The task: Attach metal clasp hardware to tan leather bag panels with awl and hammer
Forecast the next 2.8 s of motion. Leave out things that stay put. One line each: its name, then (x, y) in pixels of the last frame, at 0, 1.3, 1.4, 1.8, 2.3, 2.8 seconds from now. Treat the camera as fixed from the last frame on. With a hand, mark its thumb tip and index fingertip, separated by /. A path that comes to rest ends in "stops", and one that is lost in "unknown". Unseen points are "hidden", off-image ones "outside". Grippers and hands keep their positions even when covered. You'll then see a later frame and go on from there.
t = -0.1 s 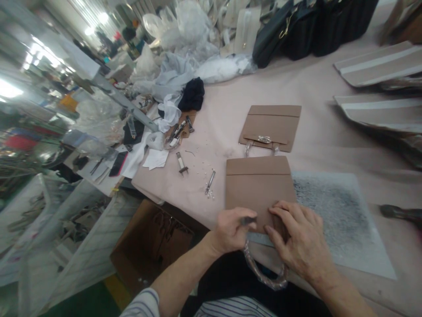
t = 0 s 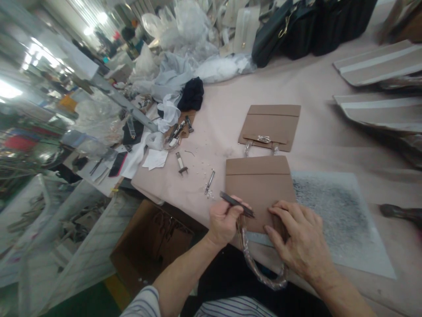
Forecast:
dark metal awl punch: (237, 204) (253, 211) (252, 210) (252, 211) (253, 209) (256, 211)
left hand: (242, 207)/(245, 206) (259, 215)/(261, 213) (259, 214)/(260, 213) (260, 215)/(261, 213) (260, 213)/(261, 213) (263, 216)/(265, 216)

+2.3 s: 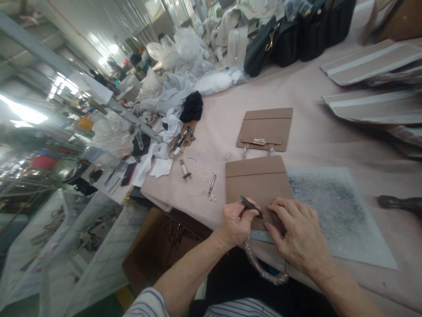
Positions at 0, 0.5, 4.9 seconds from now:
dark metal awl punch: (251, 206) (253, 208) (262, 205)
left hand: (256, 210)/(258, 210) (259, 212)/(262, 213) (267, 216)/(264, 215)

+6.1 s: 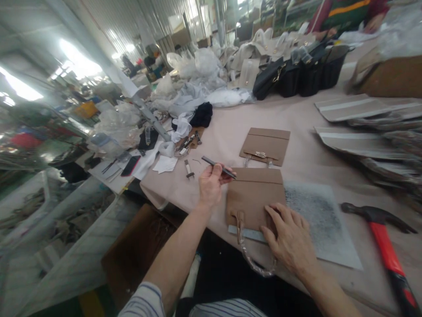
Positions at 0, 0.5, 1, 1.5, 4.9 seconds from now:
dark metal awl punch: (219, 167) (210, 177) (208, 175) (219, 178) hidden
left hand: (223, 165)/(227, 171) (213, 182)/(211, 188) (213, 183)/(212, 183) (223, 181)/(221, 186) unknown

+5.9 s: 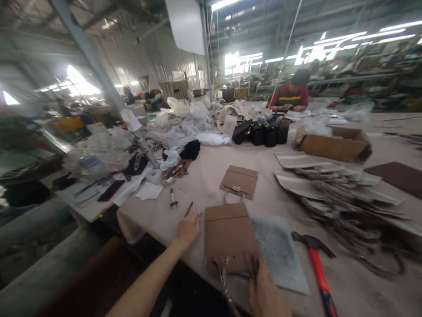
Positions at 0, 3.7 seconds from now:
left hand: (200, 218)/(202, 216) (226, 207)/(229, 205)

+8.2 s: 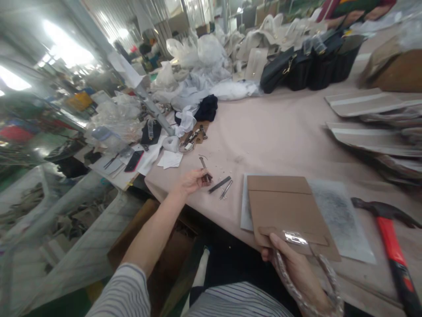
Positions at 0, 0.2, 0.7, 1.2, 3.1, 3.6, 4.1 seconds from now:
tan bag panel with metal clasp: (289, 214) (286, 214) (295, 217) (295, 215) hidden (280, 208) (283, 185)
pronged metal punch tool: (205, 171) (235, 197) (248, 205) (245, 209) (239, 208) (243, 207) (253, 182)
left hand: (213, 170)/(210, 175) (243, 200)/(242, 198) (259, 210)/(257, 213) (255, 214)/(255, 216) (250, 215)/(250, 214) (253, 214)/(254, 214) (261, 188)/(262, 188)
right hand: (271, 234)/(267, 236) (269, 235)/(267, 236) (272, 242)/(268, 233) (271, 249)/(271, 237) unknown

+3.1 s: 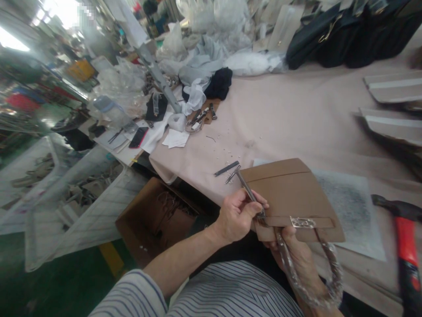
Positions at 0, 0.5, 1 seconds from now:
tan bag panel with metal clasp: hidden (294, 198) (303, 174)
pronged metal punch tool: (250, 194) (254, 193) (268, 168)
left hand: (262, 202)/(261, 201) (266, 202)/(266, 201) (276, 175)/(277, 176)

